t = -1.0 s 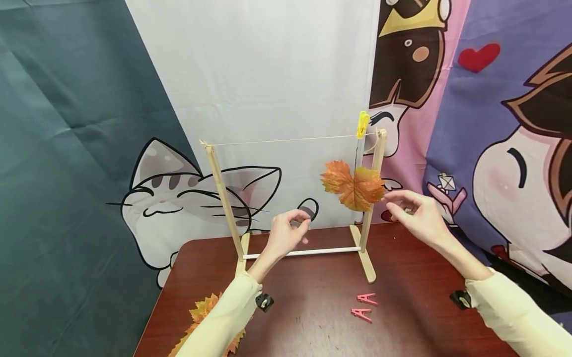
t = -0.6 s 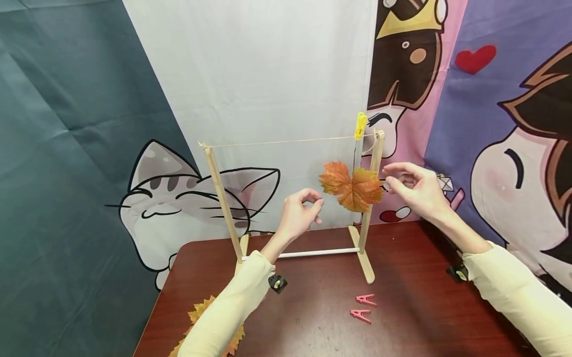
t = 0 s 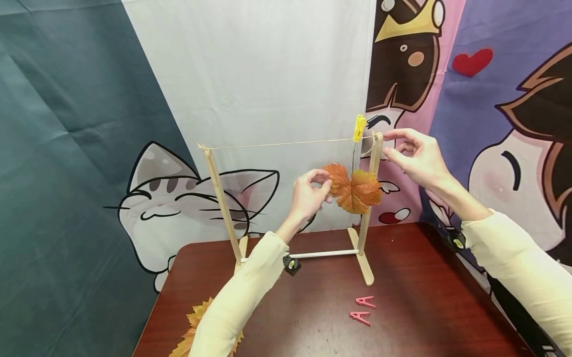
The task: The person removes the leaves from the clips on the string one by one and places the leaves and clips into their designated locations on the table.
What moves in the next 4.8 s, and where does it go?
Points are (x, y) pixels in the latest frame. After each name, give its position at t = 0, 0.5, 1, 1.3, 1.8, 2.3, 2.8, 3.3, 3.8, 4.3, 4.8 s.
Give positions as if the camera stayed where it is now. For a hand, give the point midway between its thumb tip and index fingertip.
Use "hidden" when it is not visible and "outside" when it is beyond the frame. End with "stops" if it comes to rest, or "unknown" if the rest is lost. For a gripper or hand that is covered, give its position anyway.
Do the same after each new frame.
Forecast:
left hand: (331, 179) (340, 169) (346, 167) (349, 166) (355, 164) stops
right hand: (386, 144) (376, 128) (368, 119) (365, 118) (364, 119) (362, 120) (359, 118) (359, 118) (360, 118) (364, 115) (366, 109)

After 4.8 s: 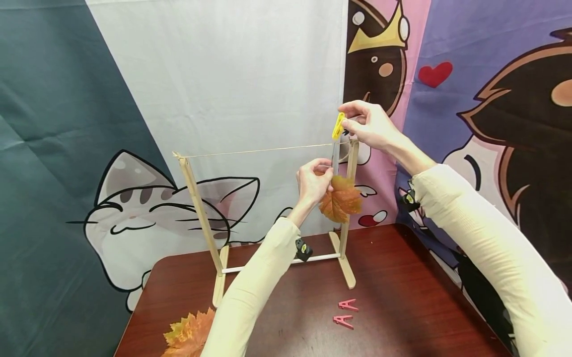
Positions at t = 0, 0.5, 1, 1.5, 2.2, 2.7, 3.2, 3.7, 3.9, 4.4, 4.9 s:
orange maple leaf: (339, 198) (336, 201) (326, 207) (318, 214) (308, 223) (298, 232) (288, 240) (278, 250) (275, 253) (266, 261) (257, 273)
yellow clothespin: (339, 126) (343, 125) (346, 129) (347, 134) (349, 146) (350, 158) (350, 172) (352, 185) (353, 189) (354, 200) (353, 213)
left hand: (332, 166) (330, 167) (322, 173) (315, 178) (307, 185) (298, 193) (289, 202) (279, 212) (277, 215) (270, 222) (264, 232)
right hand: (341, 116) (345, 116) (350, 123) (353, 129) (356, 142) (357, 154) (361, 171) (362, 185) (363, 190) (364, 201) (364, 214)

